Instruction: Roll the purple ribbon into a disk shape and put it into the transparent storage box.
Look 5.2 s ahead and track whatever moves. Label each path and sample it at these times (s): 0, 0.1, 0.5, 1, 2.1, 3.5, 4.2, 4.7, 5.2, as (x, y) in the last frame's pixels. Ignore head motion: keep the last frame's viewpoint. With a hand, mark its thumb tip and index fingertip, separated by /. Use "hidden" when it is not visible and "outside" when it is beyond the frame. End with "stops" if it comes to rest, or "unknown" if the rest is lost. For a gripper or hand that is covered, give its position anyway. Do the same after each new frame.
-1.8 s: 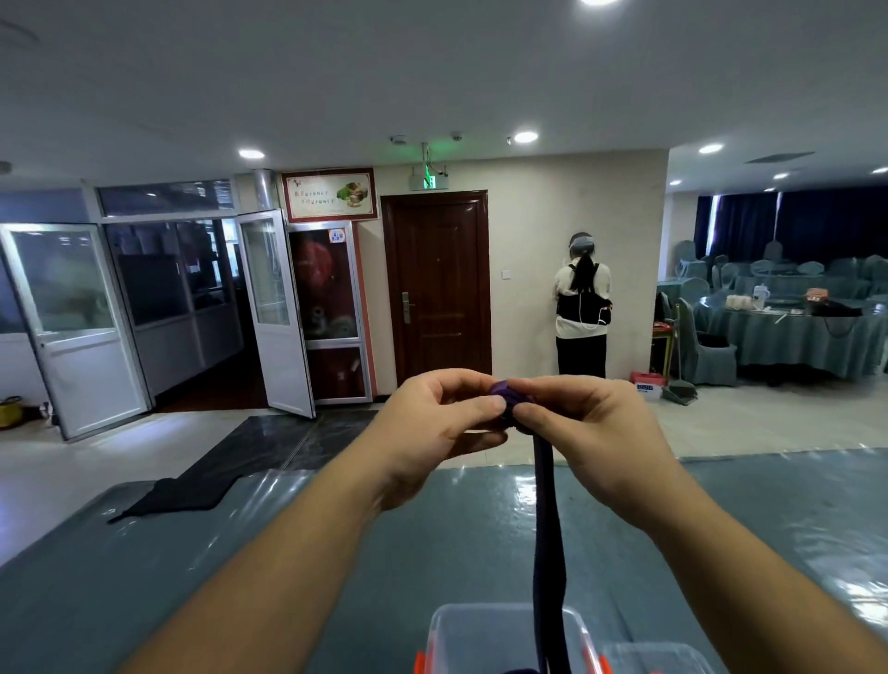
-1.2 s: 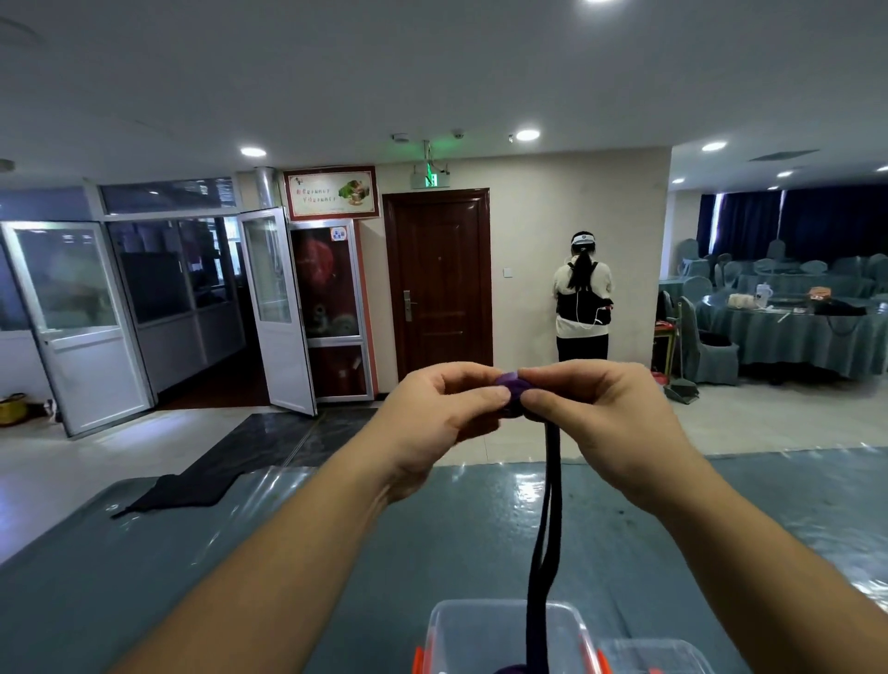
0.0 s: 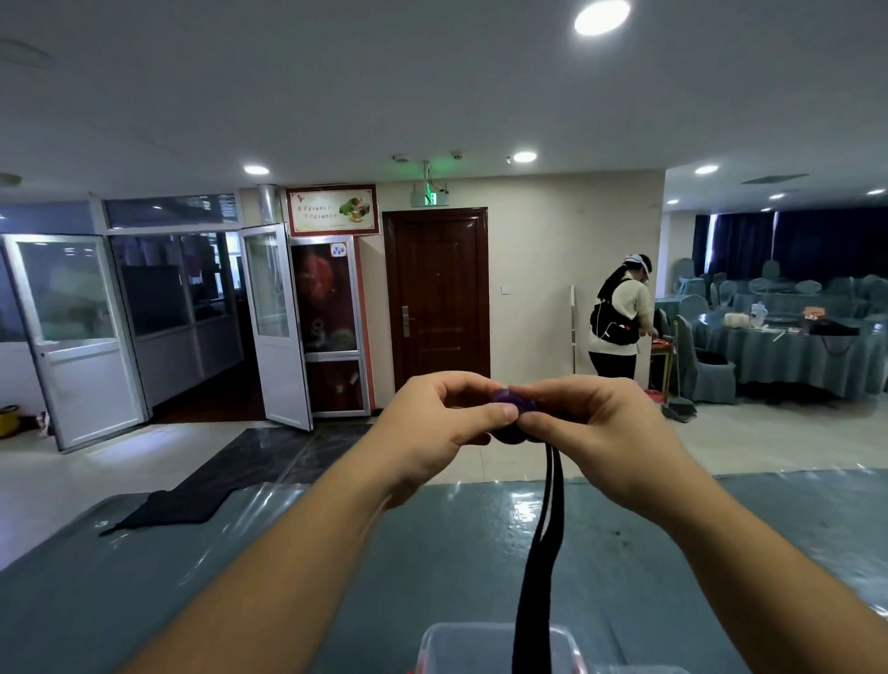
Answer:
purple ribbon: (513, 416) (513, 409) (516, 415) (514, 415) (510, 407) (509, 401) (509, 377) stops
left hand: (509, 408)/(512, 395) (504, 403)/(510, 391) (512, 404)/(517, 392) (510, 404)/(514, 391) (505, 392)/(508, 382) (504, 385)/(506, 374) (500, 363)/(509, 357) (498, 360)/(503, 354) (502, 366)/(510, 359)
right hand: (523, 423)/(506, 394) (520, 417)/(517, 386) (527, 410)/(514, 387) (527, 406)/(513, 385) (523, 401)/(513, 375) (523, 389)/(510, 361) (530, 373)/(526, 344) (539, 375)/(535, 344) (540, 374)/(538, 341)

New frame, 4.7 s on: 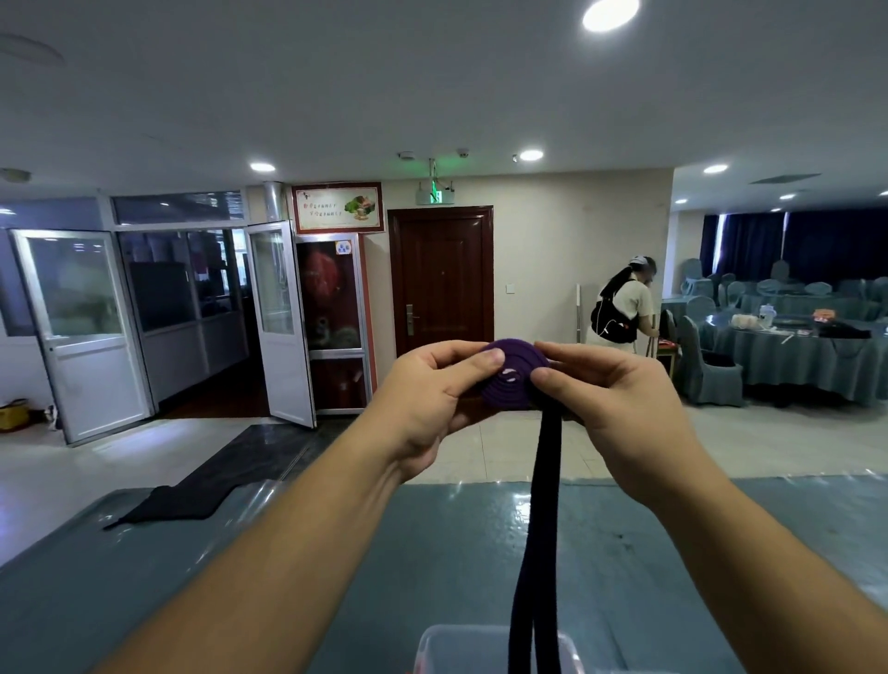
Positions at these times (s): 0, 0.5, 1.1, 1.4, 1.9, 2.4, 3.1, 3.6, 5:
purple ribbon: (512, 375) (514, 377) (514, 400) (509, 371) (514, 391) (509, 396) (510, 396) (509, 405) (507, 390)
left hand: (498, 361)/(503, 355) (502, 367)/(510, 360) (509, 380)/(516, 373) (497, 352)/(508, 350) (507, 367)/(519, 363) (503, 368)/(514, 368) (503, 374)/(510, 370) (506, 386)/(508, 378) (504, 363)/(512, 359)
right hand: (539, 377)/(536, 345) (541, 376)/(539, 342) (538, 392)/(527, 359) (543, 371)/(539, 338) (541, 381)/(536, 348) (535, 392)/(534, 360) (541, 391)/(532, 359) (536, 390)/(525, 360) (538, 383)/(529, 346)

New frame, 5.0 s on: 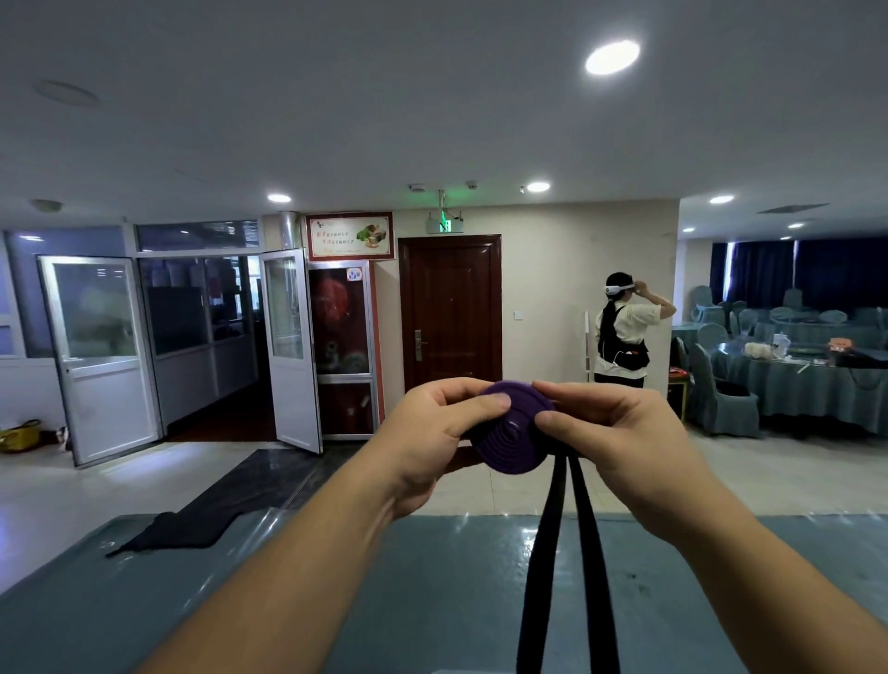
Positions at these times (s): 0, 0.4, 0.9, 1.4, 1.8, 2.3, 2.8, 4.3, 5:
purple ribbon: (511, 428) (511, 414) (517, 413) (514, 437) (513, 414) (515, 424) (522, 451) (510, 445) (512, 433)
left hand: (508, 401)/(516, 396) (502, 387)/(511, 385) (503, 398)/(510, 395) (512, 419)/(517, 414) (504, 398)/(517, 393) (511, 396)/(523, 392) (522, 409)/(531, 415) (513, 427)/(513, 418) (508, 423)/(516, 411)
right hand: (542, 422)/(532, 384) (542, 404)/(536, 372) (551, 404)/(547, 370) (548, 420)/(537, 388) (553, 405)/(545, 375) (553, 393)/(542, 371) (551, 420)/(536, 395) (549, 420)/(537, 388) (563, 405)/(546, 383)

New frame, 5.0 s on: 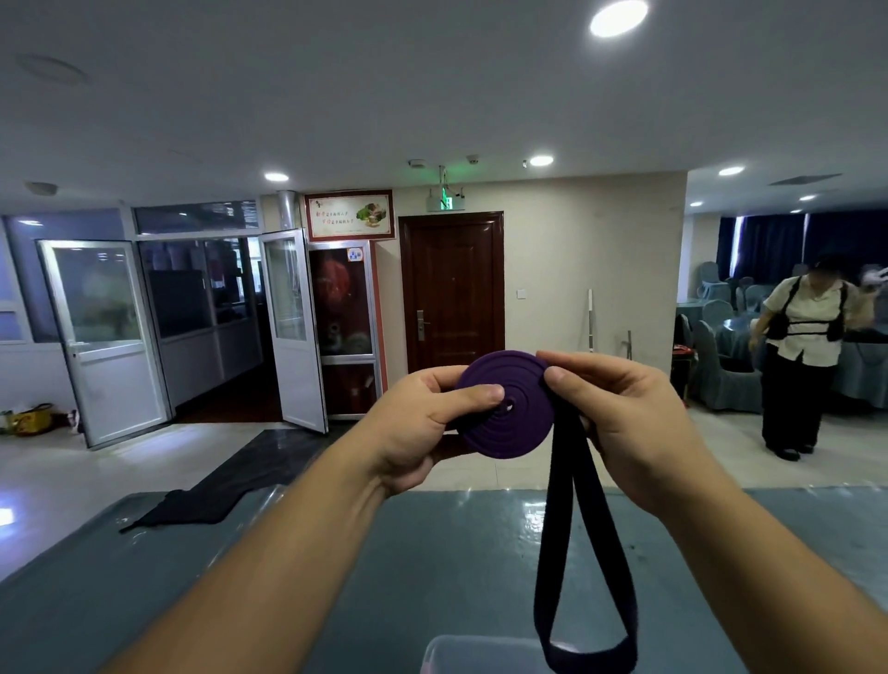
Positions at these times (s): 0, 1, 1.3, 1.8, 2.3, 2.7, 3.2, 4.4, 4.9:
purple ribbon: (506, 404) (510, 408) (512, 424) (508, 423) (505, 428) (503, 442) (504, 439) (503, 463) (444, 418)
left hand: (502, 395)/(511, 383) (504, 381)/(510, 372) (513, 401)/(515, 389) (511, 400)/(511, 387) (508, 403)/(509, 365) (511, 421)/(517, 379) (510, 421)/(516, 375) (514, 447)/(518, 397) (451, 403)/(440, 363)
right hand: (557, 375)/(540, 354) (544, 384)/(538, 358) (550, 394)/(544, 369) (547, 400)/(538, 370) (547, 404)/(537, 376) (548, 410)/(531, 389) (541, 414)/(533, 382) (545, 428)/(534, 406) (569, 546)/(555, 522)

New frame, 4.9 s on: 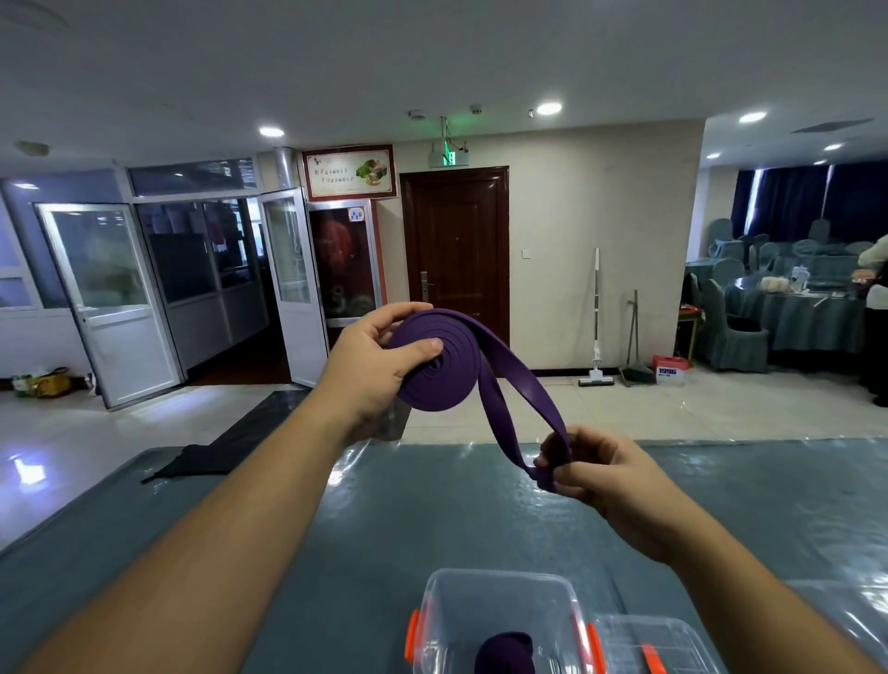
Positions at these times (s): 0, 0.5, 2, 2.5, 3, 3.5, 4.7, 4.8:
purple ribbon: (437, 361) (440, 371) (485, 425) (490, 414) (503, 412) (511, 406) (523, 395) (524, 392)
left hand: (444, 346)/(433, 308) (446, 359)/(439, 320) (493, 418)/(496, 372) (489, 374)/(494, 370) (505, 380)/(514, 375) (509, 385)/(513, 376) (522, 394)/(520, 378) (525, 393)/(520, 375)
right hand: (557, 480)/(544, 458) (558, 445)/(568, 440) (506, 384)/(496, 384) (527, 384)/(514, 376) (539, 384)/(524, 379) (557, 391)/(539, 384) (575, 376)/(569, 352) (579, 375)/(573, 352)

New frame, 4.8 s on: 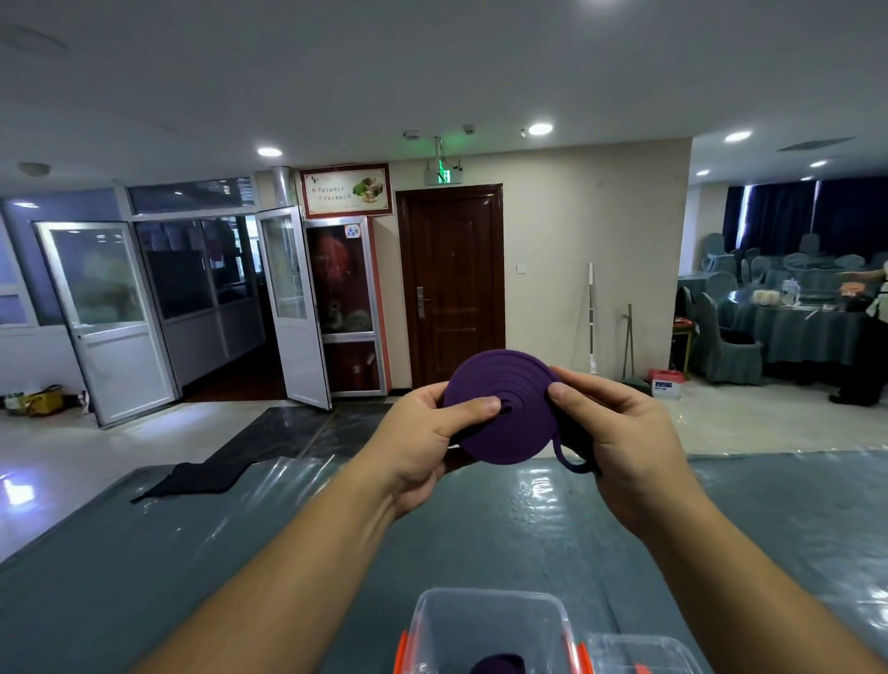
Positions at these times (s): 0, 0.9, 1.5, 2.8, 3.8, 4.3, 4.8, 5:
purple ribbon: (502, 407) (512, 427) (531, 440) (515, 601) outside stops
left hand: (501, 409)/(500, 390) (513, 434)/(509, 408) (532, 439)/(524, 424) (496, 575)/(501, 579) outside/(461, 671) outside/(462, 673) outside outside
right hand: (554, 391)/(549, 368) (567, 399)/(565, 394) (577, 435)/(574, 407) (544, 590)/(544, 575) (514, 670)/(518, 659) (517, 670)/(521, 659) (519, 672)/(527, 669) outside

